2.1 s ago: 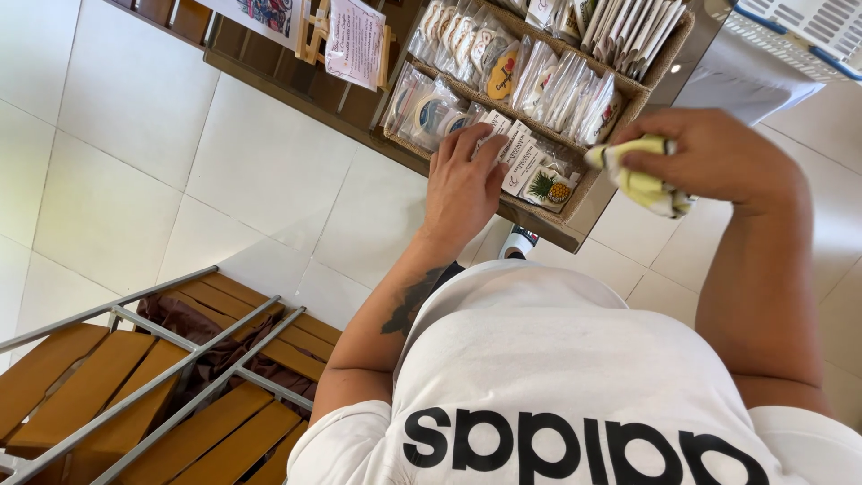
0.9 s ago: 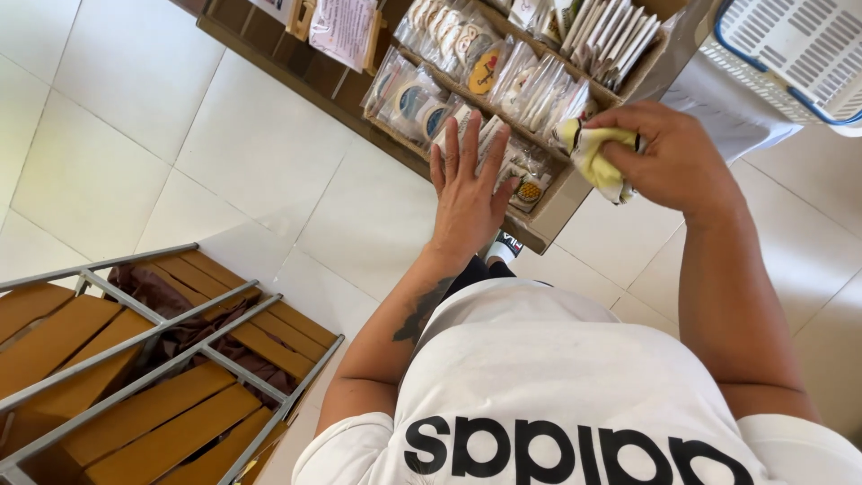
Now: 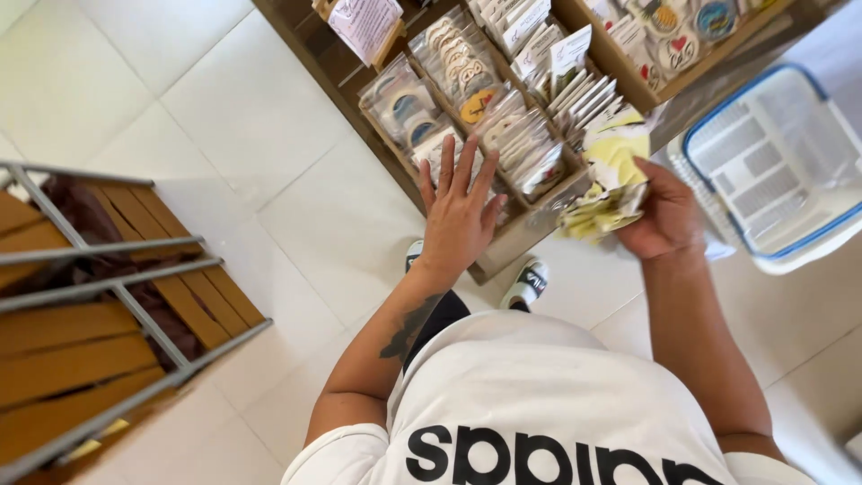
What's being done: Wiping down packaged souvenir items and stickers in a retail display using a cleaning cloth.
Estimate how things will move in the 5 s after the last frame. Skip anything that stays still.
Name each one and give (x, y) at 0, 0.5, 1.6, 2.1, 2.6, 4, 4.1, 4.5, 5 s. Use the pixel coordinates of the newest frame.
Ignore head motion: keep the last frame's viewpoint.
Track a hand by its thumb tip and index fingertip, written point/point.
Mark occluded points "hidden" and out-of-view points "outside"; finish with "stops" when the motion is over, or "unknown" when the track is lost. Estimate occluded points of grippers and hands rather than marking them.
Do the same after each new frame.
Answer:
yellow and white cleaning cloth: (609, 172) (581, 186) (689, 9) outside (662, 7) (633, 68) (636, 53) (646, 51) (694, 21)
packaged 'I love Bukidnon' magnet: hidden hidden hidden hidden (545, 116) (569, 48) (565, 57) (566, 52) outside
packaged 'I love Bukidnon' magnet: hidden hidden hidden hidden (533, 110) (541, 93) (536, 100) (538, 98) (588, 37)
left hand: (500, 194)/(494, 149) (530, 210)/(529, 185) (598, 136)/(595, 121) (600, 148)/(602, 129) (538, 121)/(519, 111) (571, 86)/(533, 91) (566, 87)/(527, 96) (568, 94)/(528, 92) (617, 38)/(580, 34)
right hand: (637, 165)/(613, 156) (581, 194)/(583, 170) outside outside outside (618, 79)/(609, 47) (623, 60)/(616, 30) (635, 55)/(620, 26) outside

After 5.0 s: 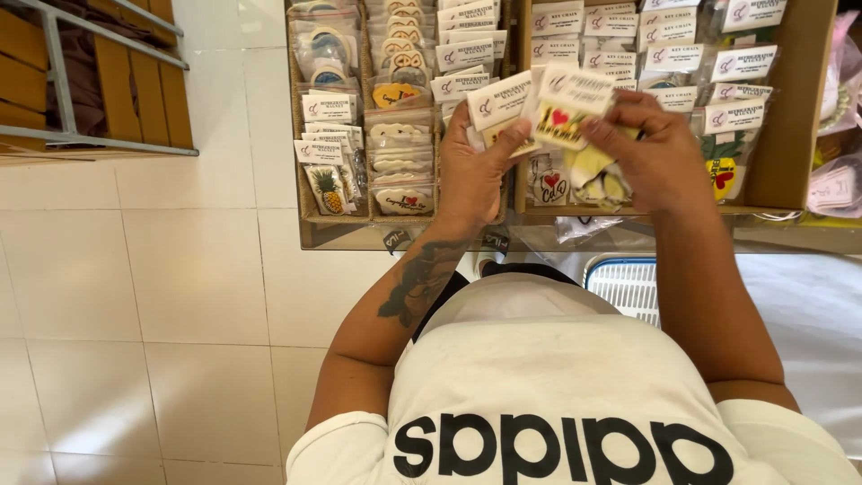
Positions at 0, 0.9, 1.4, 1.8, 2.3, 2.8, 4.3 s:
yellow and white cleaning cloth: (595, 168) (632, 139) (524, 155) (528, 154) (613, 167) (665, 159) (560, 171)
packaged 'I love Bukidnon' magnet: (501, 110) (492, 122) (487, 113) (492, 110) (547, 112) (638, 88) (603, 115)
left hand: (520, 131)/(499, 102) (485, 136)/(479, 111) (500, 147)/(503, 118) (487, 140)/(491, 117) (524, 127)/(528, 99) (549, 131)/(546, 92) (460, 190)/(463, 185)
right hand: (589, 127)/(590, 119) (612, 122)/(619, 112) (524, 162)/(523, 124) (522, 151)/(521, 107) (603, 145)/(597, 134) (668, 117)/(673, 119) (553, 173)/(550, 131)

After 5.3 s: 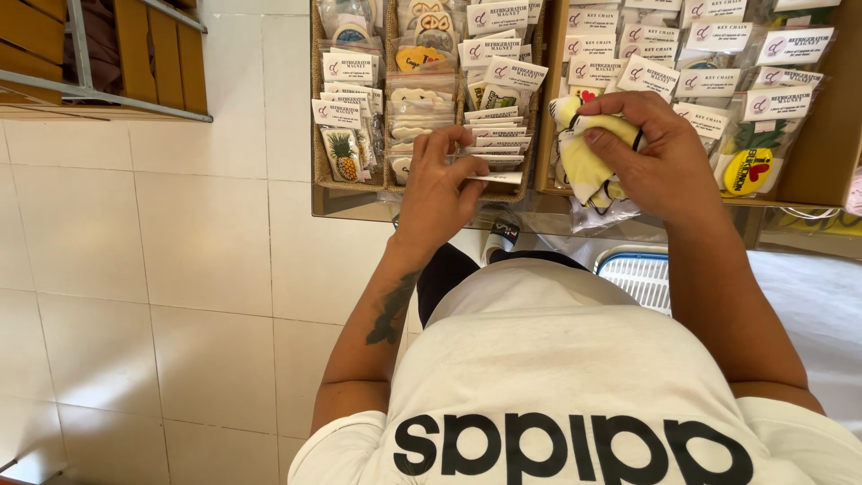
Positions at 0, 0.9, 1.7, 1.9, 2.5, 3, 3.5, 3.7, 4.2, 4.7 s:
yellow and white cleaning cloth: (590, 151) (556, 135) (514, 142) (580, 117) (682, 87) (694, 100) (671, 93) (690, 73) (542, 150) (540, 154)
packaged 'I love Bukidnon' magnet: (496, 178) (480, 128) (486, 112) (489, 127) (628, 92) (650, 84) (625, 92) (615, 86) stops
left hand: (480, 182)/(484, 176) (472, 138)/(455, 122) (486, 131)/(470, 113) (476, 147)/(464, 122) (560, 124)/(554, 76) (527, 133)/(524, 103) (496, 135)/(493, 109) (488, 143)/(490, 121) (483, 171)/(485, 156) (472, 173)/(477, 169)
right hand: (591, 137)/(588, 117) (545, 129)/(550, 105) (510, 147)/(506, 133) (582, 106)/(569, 65) (663, 86)/(678, 85) (686, 71)/(699, 72) (656, 84)/(666, 78) (675, 79)/(711, 11) (533, 174)/(532, 130) (541, 173)/(532, 143)

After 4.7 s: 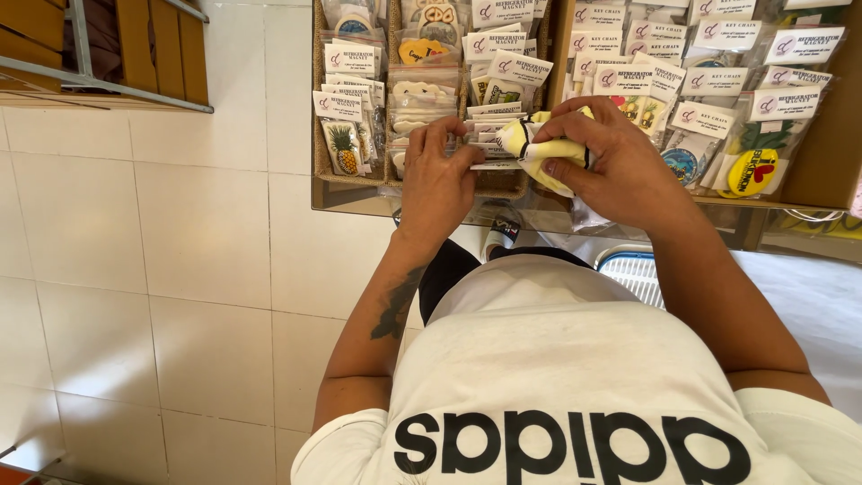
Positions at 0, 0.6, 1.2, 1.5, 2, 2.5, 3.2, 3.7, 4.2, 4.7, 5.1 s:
yellow and white cleaning cloth: (544, 151) (590, 109) (541, 134) (574, 107) (602, 108) (564, 132) (657, 104) (680, 117) (645, 138) (645, 141) (558, 154)
packaged 'I love Bukidnon' magnet: (496, 166) (459, 108) (490, 104) (487, 107) (493, 107) (487, 105) (551, 110) (617, 116) (594, 139) (590, 143) hidden
left hand: (475, 168)/(479, 164) (437, 121)/(430, 97) (479, 149)/(462, 109) (470, 150)/(452, 104) (472, 150)/(454, 103) (469, 152)/(449, 97) (519, 146)/(513, 89) (576, 141)/(575, 80) (569, 161)/(587, 132) (506, 145)/(524, 117) (472, 155)/(480, 138)
right hand: (544, 170)/(537, 140) (598, 103)/(609, 71) (538, 136)/(540, 113) (571, 104)/(580, 78) (601, 102)/(613, 57) (568, 131)/(567, 104) (641, 118)/(641, 85) (645, 131)/(654, 129) (614, 151)/(633, 142) (639, 146)/(633, 99) (562, 155)/(545, 108)

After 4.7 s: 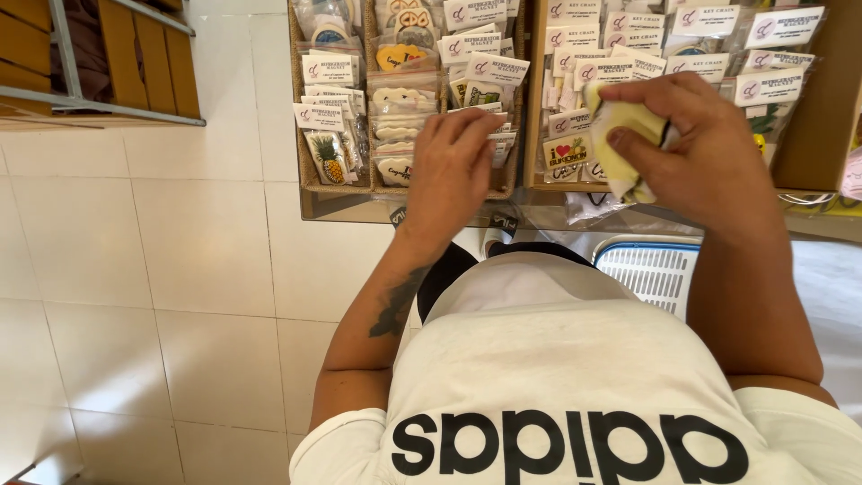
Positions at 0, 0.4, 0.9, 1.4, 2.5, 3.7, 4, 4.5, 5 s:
yellow and white cleaning cloth: (622, 137) (536, 155) (539, 158) (559, 113) (511, 152) (625, 150) (638, 111) (568, 140) (553, 146)
packaged 'I love Bukidnon' magnet: hidden (476, 159) (478, 167) (443, 118) (483, 117) (574, 146) (570, 139) hidden hidden
left hand: (485, 148)/(501, 119) (453, 159)/(460, 142) (449, 174)/(462, 159) (441, 144)/(436, 117) (484, 168)/(485, 134) (544, 155)/(567, 115) (535, 149)/(553, 122) (453, 153)/(468, 114) (454, 166)/(460, 157)
right hand: (617, 142)/(607, 96) (540, 156)/(520, 110) (526, 171)/(532, 105) (553, 107)/(561, 78) (511, 150)/(501, 126) (592, 148)/(608, 136) (613, 133)/(620, 114) (550, 149)/(543, 130) (537, 158)/(531, 138)

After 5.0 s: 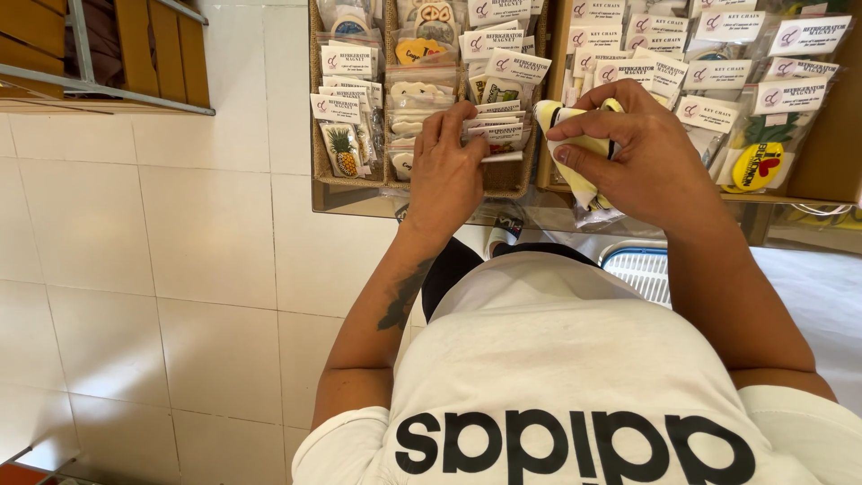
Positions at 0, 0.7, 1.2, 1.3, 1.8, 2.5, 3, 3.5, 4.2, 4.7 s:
yellow and white cleaning cloth: (576, 145) (528, 143) (606, 114) (651, 89) (653, 145) (673, 112) (571, 150) (563, 131) (586, 116) (662, 101)
packaged 'I love Bukidnon' magnet: (501, 156) (498, 110) (512, 113) (521, 112) (600, 142) (606, 163) stops
packaged 'I love Bukidnon' magnet: hidden hidden hidden hidden hidden (504, 135) (501, 143) (487, 126) (512, 134) (601, 140)
left hand: (472, 163)/(479, 154) (490, 131)/(477, 105) (497, 134)/(487, 104) (507, 136)/(495, 103) (561, 152)/(559, 113) (484, 142)/(491, 114) (480, 154)/(486, 136) (478, 135)/(475, 108) (495, 157)/(489, 115) (579, 159)/(601, 107)
right hand: (559, 157)/(555, 137) (524, 146)/(521, 121) (609, 106)/(602, 67) (643, 94)/(624, 80) (617, 151)/(633, 138) (650, 130)/(661, 109) (559, 165)/(547, 135) (565, 132)/(568, 107) (585, 116)/(594, 91) (641, 148)/(636, 127)

